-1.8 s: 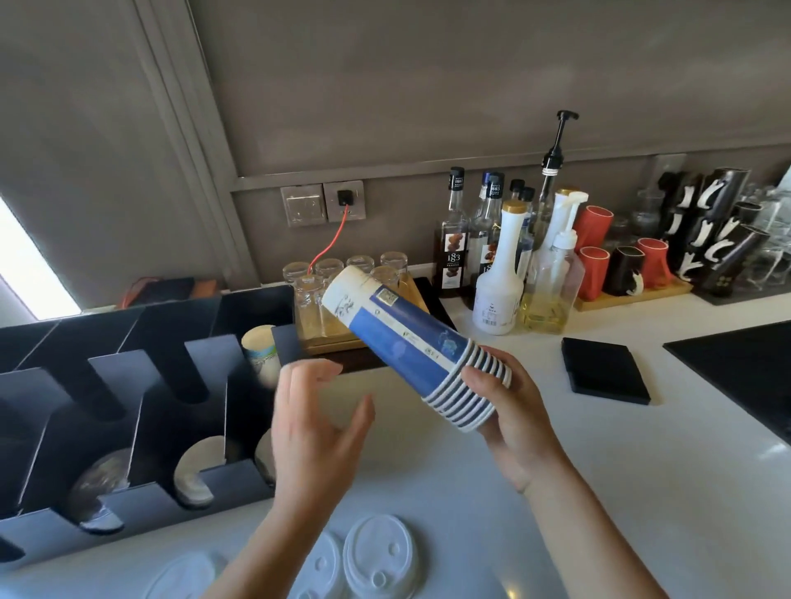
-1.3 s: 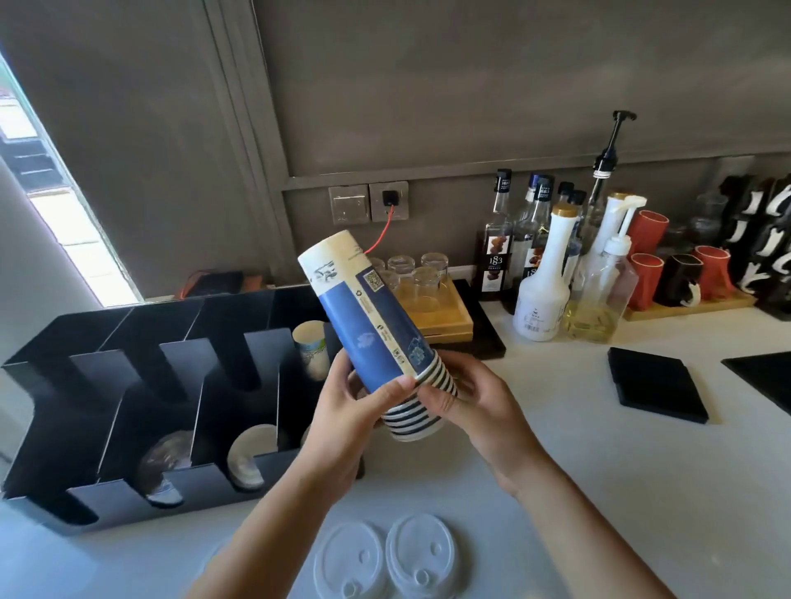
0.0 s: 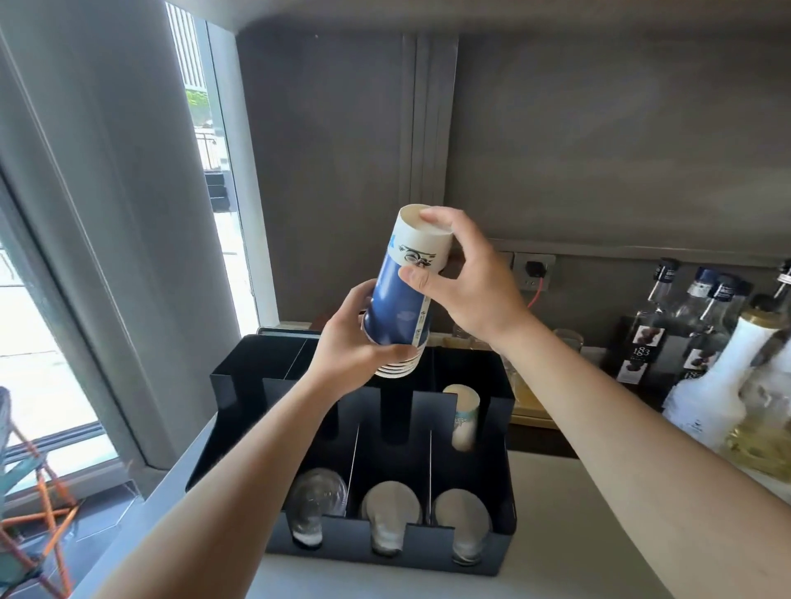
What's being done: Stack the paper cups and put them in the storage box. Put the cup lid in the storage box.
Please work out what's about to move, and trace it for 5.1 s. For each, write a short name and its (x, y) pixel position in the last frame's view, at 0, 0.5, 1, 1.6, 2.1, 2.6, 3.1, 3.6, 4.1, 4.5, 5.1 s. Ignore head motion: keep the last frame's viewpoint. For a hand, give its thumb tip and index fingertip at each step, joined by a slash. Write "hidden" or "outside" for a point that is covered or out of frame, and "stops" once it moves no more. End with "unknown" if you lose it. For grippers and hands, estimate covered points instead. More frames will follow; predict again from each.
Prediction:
stack of blue and white paper cups: (405, 291) (410, 308) (401, 358) (395, 386) (397, 397) stops
left hand: (417, 352)/(385, 284) (423, 363)/(396, 309) (364, 375)/(350, 335) (354, 378)/(343, 354) (354, 378)/(339, 359) (354, 378)/(341, 355) (353, 448)/(346, 400) (387, 535)/(392, 477) outside outside outside/(508, 578)
right hand: (406, 268)/(422, 215) (398, 285)/(420, 243) (391, 335)/(407, 279) (384, 378)/(392, 329) (398, 386)/(391, 355) (410, 393)/(406, 360) (416, 433)/(413, 402) (459, 497)/(455, 466) outside outside outside/(531, 585)

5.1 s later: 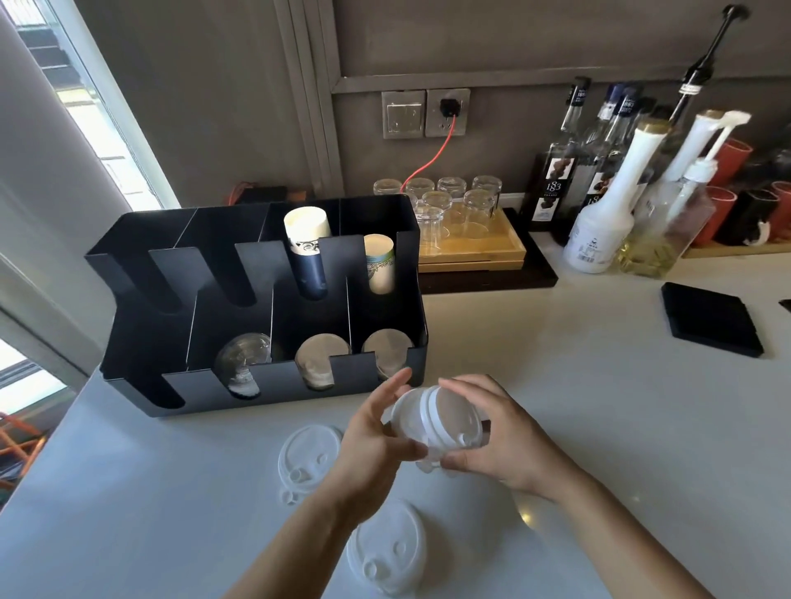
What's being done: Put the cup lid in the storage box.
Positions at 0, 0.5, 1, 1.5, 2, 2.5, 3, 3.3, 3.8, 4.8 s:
white plastic cup lid: (452, 419) (428, 412) (415, 387) (373, 306) (371, 328) (370, 333) (378, 347) stops
white plastic cup lid: (418, 421) (422, 415) (411, 391) (377, 311) (379, 333) hidden hidden hidden hidden hidden
white plastic cup lid: (311, 459) (311, 459) (311, 459) (311, 459) (311, 459) (311, 459) (311, 459) (311, 459) (319, 454) (360, 451)
white plastic cup lid: (387, 546) (387, 546) (387, 546) (387, 546) (387, 546) (387, 546) (387, 546) (387, 546) (387, 546) (391, 446)
left hand: (424, 461)/(420, 378) (417, 399)/(402, 367) (381, 394)/(377, 361) (239, 440)/(231, 424) (241, 454)/(235, 423) (244, 453)/(235, 425) (244, 454)/(234, 424) (248, 454)/(236, 428) (338, 478)/(306, 406) (397, 488)/(356, 408)
right hand: (436, 460)/(437, 378) (424, 452)/(404, 366) (418, 429)/(396, 344) (377, 346)/(360, 271) (386, 356)/(370, 311) (381, 365)/(380, 329) (381, 362)/(362, 322) (404, 345)/(381, 320) (367, 573)/(361, 467) (372, 483)/(382, 404)

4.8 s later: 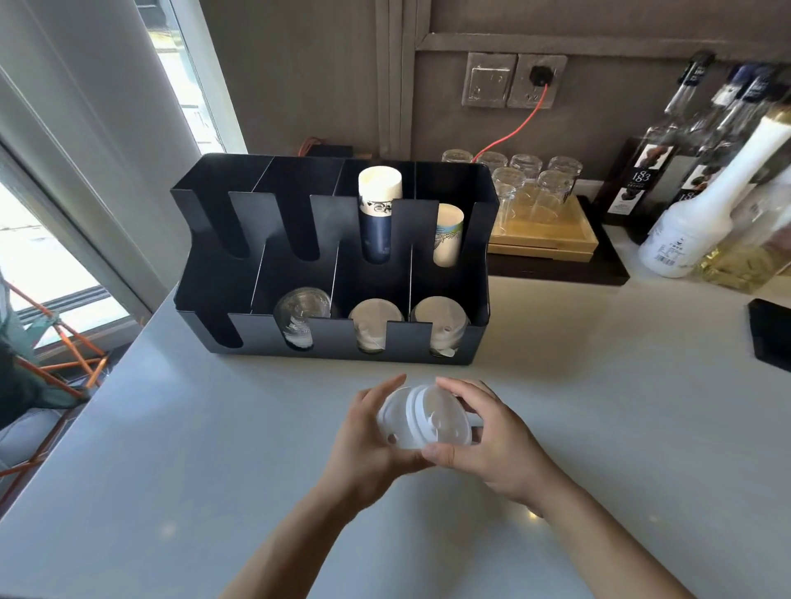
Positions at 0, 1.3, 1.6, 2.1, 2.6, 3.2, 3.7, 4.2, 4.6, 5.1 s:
white plastic cup lid: (404, 417) (442, 409) (439, 408) (433, 400) (389, 299) (349, 280) (349, 292) hidden hidden hidden
white plastic cup lid: (439, 417) (449, 407) (442, 404) (437, 398) (398, 295) (360, 276) (358, 289) (363, 307) stops
left hand: (444, 459)/(407, 375) (422, 389)/(436, 373) (438, 392)/(440, 371) (433, 386)/(436, 361) (315, 387)/(303, 366) (312, 396)/(304, 373) stops
right hand: (420, 450)/(435, 375) (440, 444)/(425, 364) (431, 457)/(418, 354) (435, 436)/(408, 350) (405, 330)/(370, 260) (367, 304)/(336, 247) (368, 316)/(348, 264) (388, 295)/(369, 283) (374, 304)/(381, 304) (373, 316)/(368, 316)

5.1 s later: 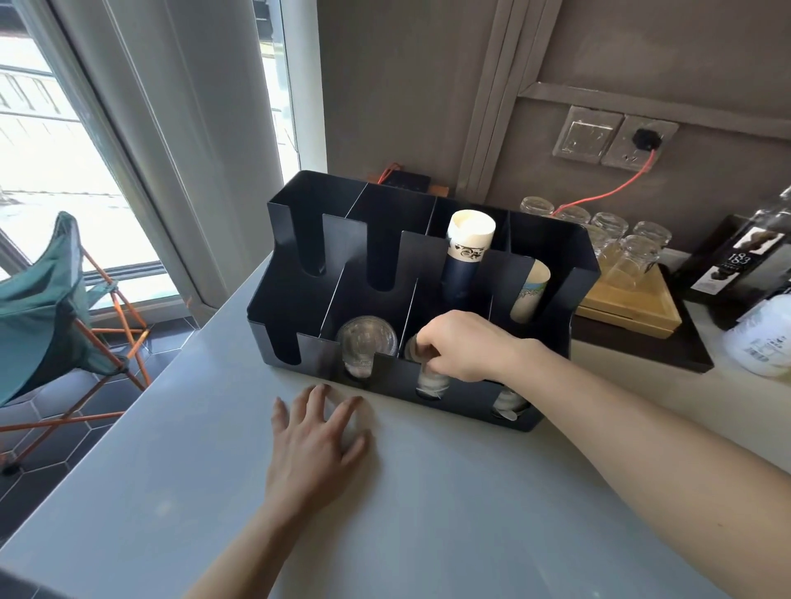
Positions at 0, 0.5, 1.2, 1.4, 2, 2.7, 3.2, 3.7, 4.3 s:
white plastic cup lid: (510, 399) (510, 399) (510, 399) (510, 399) (510, 399) (510, 399) (510, 399) (509, 379) (507, 378)
left hand: (362, 432)/(353, 402) (363, 432)/(352, 403) (362, 432)/(353, 404) (362, 433)/(353, 404) (362, 432)/(352, 402) (365, 430)/(352, 404) (383, 444)/(376, 418) stops
right hand: (439, 362)/(436, 362) (451, 357)/(432, 357) (449, 351)/(432, 340) (452, 349)/(437, 340) (453, 338)/(436, 332) (510, 325)/(496, 315) (518, 369)/(506, 363) (521, 385)/(514, 384) (520, 386)/(513, 385)

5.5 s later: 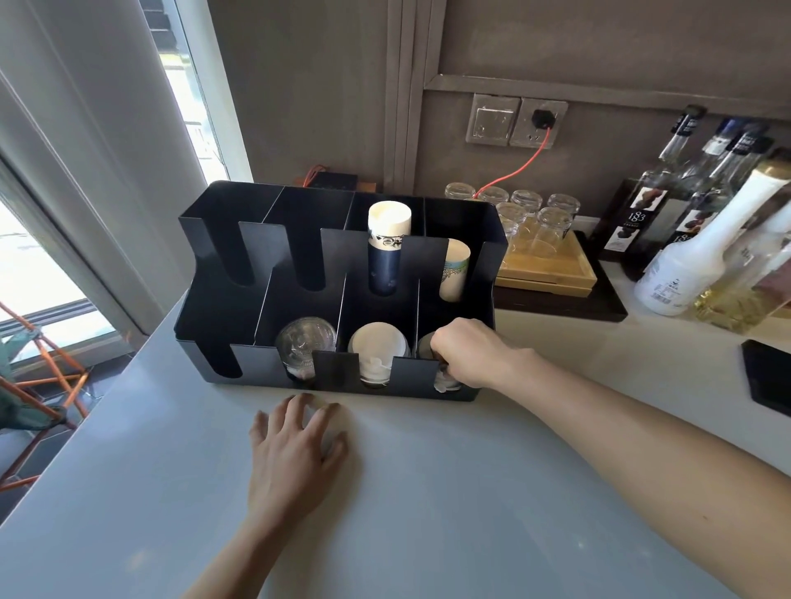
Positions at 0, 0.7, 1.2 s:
right hand: (458, 359)/(455, 362) (450, 366)/(455, 364) (462, 334)/(444, 336)

